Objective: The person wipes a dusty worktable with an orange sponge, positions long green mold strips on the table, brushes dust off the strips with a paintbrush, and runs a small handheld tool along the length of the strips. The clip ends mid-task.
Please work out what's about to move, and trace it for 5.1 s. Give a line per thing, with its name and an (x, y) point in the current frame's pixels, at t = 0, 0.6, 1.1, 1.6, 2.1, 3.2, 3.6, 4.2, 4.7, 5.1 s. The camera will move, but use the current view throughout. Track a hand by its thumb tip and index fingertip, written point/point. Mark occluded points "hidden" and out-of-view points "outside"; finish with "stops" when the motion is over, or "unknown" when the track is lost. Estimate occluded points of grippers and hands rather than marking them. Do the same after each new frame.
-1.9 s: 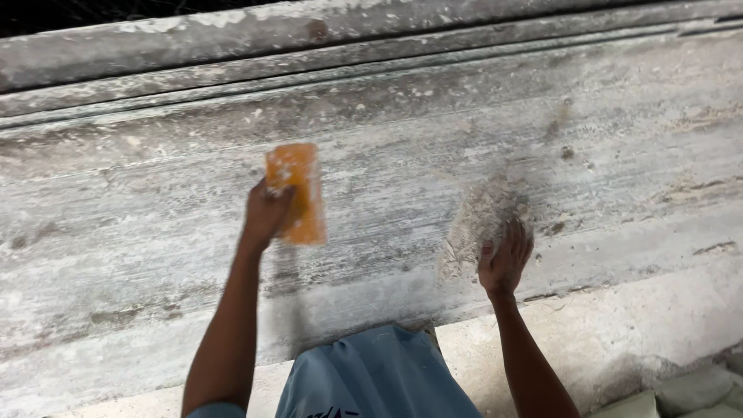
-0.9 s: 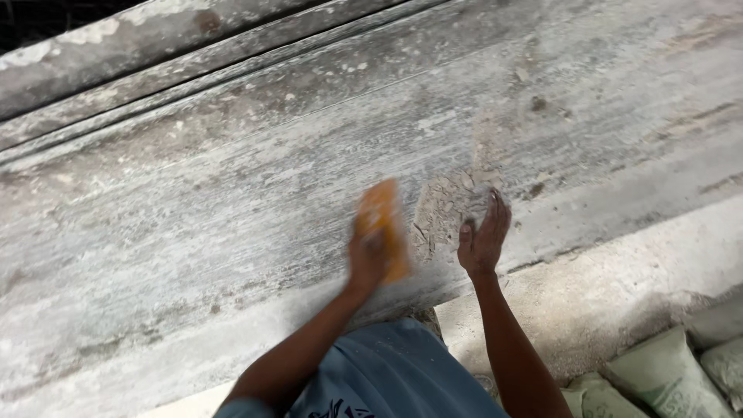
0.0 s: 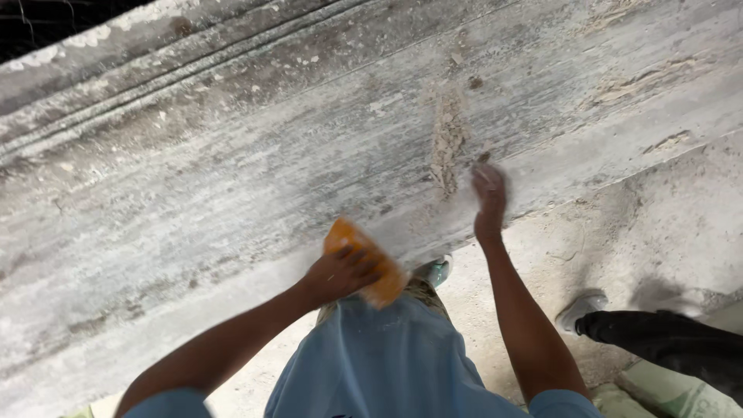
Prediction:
orange plastic scraper: (365, 262) (403, 267) (461, 232) (560, 211) (415, 218) (557, 193) (520, 213) (672, 149) (684, 118) (626, 158)
left hand: (360, 283)/(380, 270) (405, 281)/(413, 273) (455, 247)/(464, 240) (557, 222)/(572, 214) (411, 230)/(421, 225) (562, 213)/(567, 206) (520, 230)/(526, 224) (680, 163)/(688, 156) (701, 133)/(711, 126) (619, 179)/(639, 161)
right hand: (489, 175)/(484, 156) (524, 235)/(493, 229) (562, 242)/(540, 235) (557, 232)/(543, 225) (588, 235)/(574, 233) (618, 259)/(590, 247) (603, 274)/(587, 268) (670, 212)/(650, 206) (709, 203)/(692, 196) (672, 166)/(672, 157)

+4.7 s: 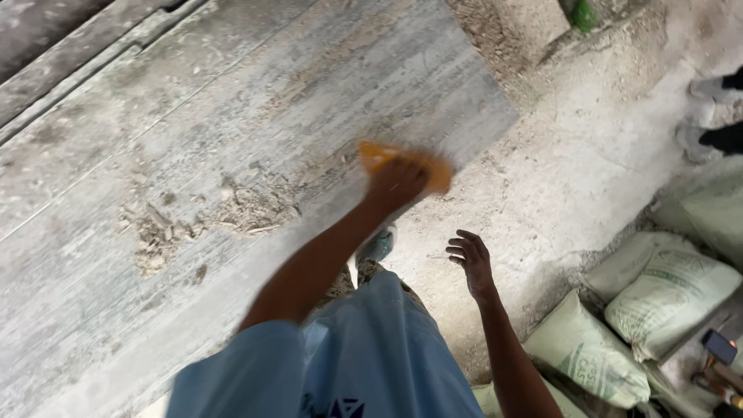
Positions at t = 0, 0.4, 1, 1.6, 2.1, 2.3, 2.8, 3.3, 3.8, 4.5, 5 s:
orange plastic scraper: (405, 167) (349, 227) (329, 192) (120, 311) (235, 188) (121, 239) (268, 133) (167, 202) (273, 78) (291, 79) (216, 201)
left hand: (424, 179)/(430, 171) (348, 249)/(359, 228) (342, 205)/(344, 198) (99, 313)/(82, 309) (227, 181)/(203, 152) (105, 226)/(94, 213) (257, 116)/(230, 98) (154, 196)/(135, 178) (264, 55)/(249, 30) (282, 50)/(257, 35) (207, 198)/(194, 177)
right hand: (462, 235)/(455, 226) (416, 210)/(419, 198) (393, 170)/(400, 152) (309, 195)/(311, 171) (321, 189)/(321, 168) (323, 192)/(323, 172) (332, 189)/(333, 167) (374, 162)/(384, 140) stops

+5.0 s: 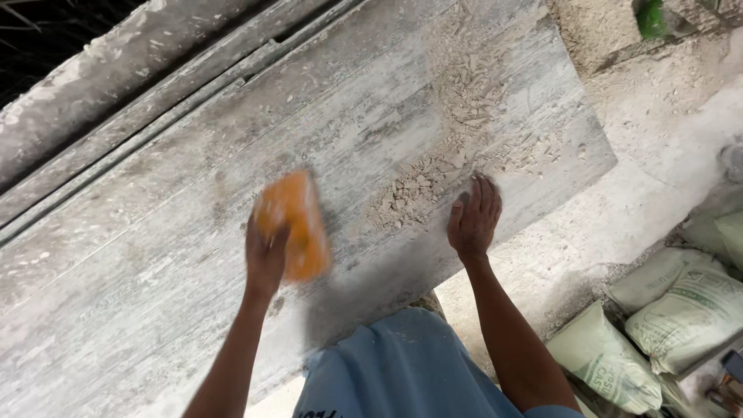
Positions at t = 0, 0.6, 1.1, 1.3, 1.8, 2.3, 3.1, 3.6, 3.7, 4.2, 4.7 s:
orange plastic scraper: (294, 226) (357, 209) (339, 239) (336, 243) (350, 232) (354, 222) (368, 226) (460, 175) (428, 216) (561, 128) (502, 148)
left hand: (286, 225)/(270, 200) (353, 197)/(327, 172) (331, 234)/(317, 231) (325, 240)/(315, 235) (340, 230)/(326, 219) (349, 205)/(324, 191) (369, 202)/(358, 191) (451, 188)/(446, 170) (420, 225)/(422, 207) (591, 136)/(587, 137) (515, 154)/(512, 154)
right hand: (459, 197)/(474, 174) (485, 191)/(498, 165) (520, 154)/(530, 129) (520, 152)/(532, 127) (521, 149)/(531, 124) (522, 150)/(530, 125) (550, 140)/(562, 113) (568, 139)/(572, 114) (571, 141)/(574, 115) (666, 136)/(649, 115) (623, 118)/(599, 109)

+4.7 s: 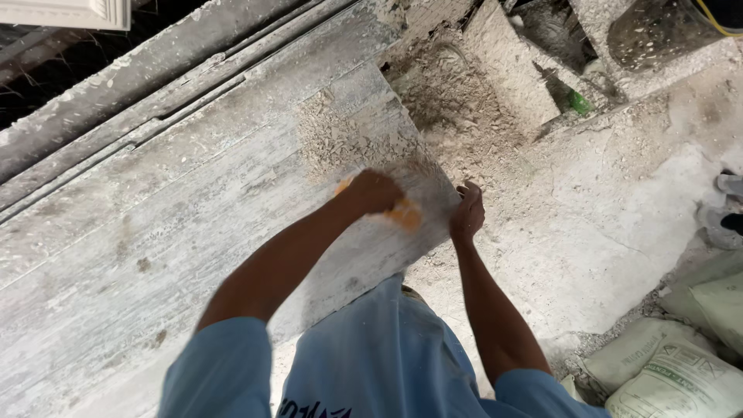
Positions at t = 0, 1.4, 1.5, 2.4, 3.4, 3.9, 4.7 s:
orange plastic scraper: (383, 203) (345, 143) (352, 141) (274, 174) (393, 104) (402, 105) (424, 102)
left hand: (395, 209)/(393, 209) (337, 124)/(318, 117) (342, 125)/(324, 110) (267, 157)/(260, 143) (392, 79)/(373, 57) (398, 80)/(389, 54) (416, 113)/(416, 93)
right hand: (476, 178)/(465, 171) (432, 168)/(440, 156) (433, 167)/(441, 156) (433, 170)/(440, 166) (432, 172)/(438, 171) (431, 173)/(434, 174) (450, 162)/(454, 143)

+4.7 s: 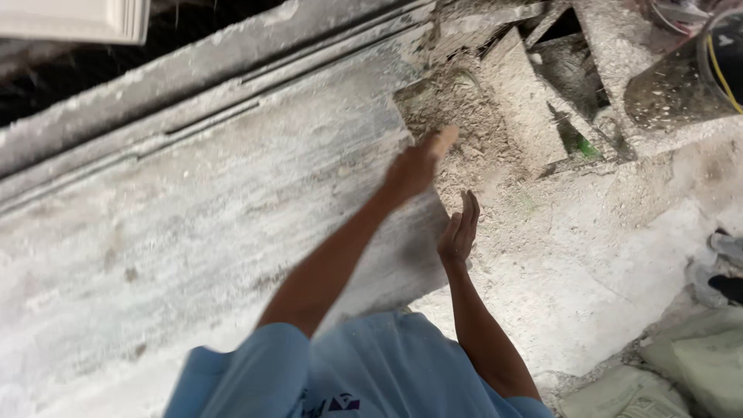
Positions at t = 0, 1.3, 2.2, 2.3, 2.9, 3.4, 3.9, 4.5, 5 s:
orange plastic scraper: (441, 144) outside outside outside outside outside outside outside outside
left hand: (432, 154)/(434, 133) outside outside outside outside outside outside outside outside
right hand: (461, 208)/(466, 187) outside outside outside outside outside outside outside outside

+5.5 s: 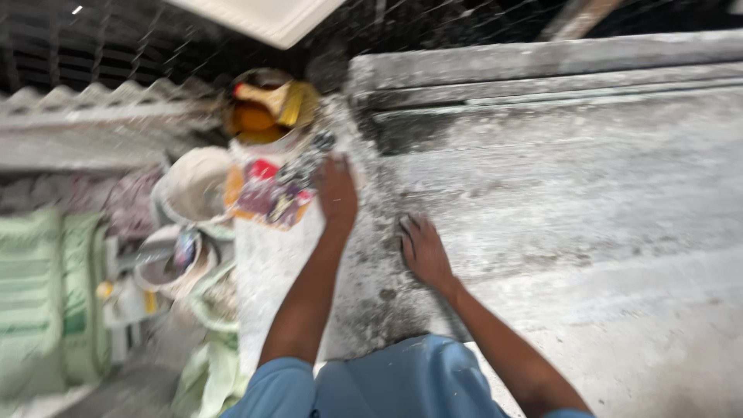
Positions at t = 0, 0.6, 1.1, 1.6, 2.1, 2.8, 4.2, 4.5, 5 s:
putty knife with purple and yellow handle: (295, 189) (352, 205) (355, 187) (346, 204) (326, 199) stops
long green mold strip: (569, 102) (569, 102) (569, 102) (569, 102) (569, 102) (546, 112) (644, 247) (643, 258) (573, 286)
left hand: (343, 172)/(339, 146) (355, 221)/(345, 193) (369, 196)/(364, 183) (339, 221)/(339, 201) (406, 160)/(410, 125) (405, 130)/(411, 118) (428, 330)/(436, 330) (413, 349)/(422, 343) (344, 340)/(339, 338)
right hand: (402, 235)/(403, 217) (460, 291)/(467, 265) (459, 286)/(469, 258) (450, 301)/(472, 279) (432, 298)/(477, 278) (433, 301)/(476, 284) (651, 283)/(617, 276) (639, 282)/(615, 282) (544, 306)/(528, 300)

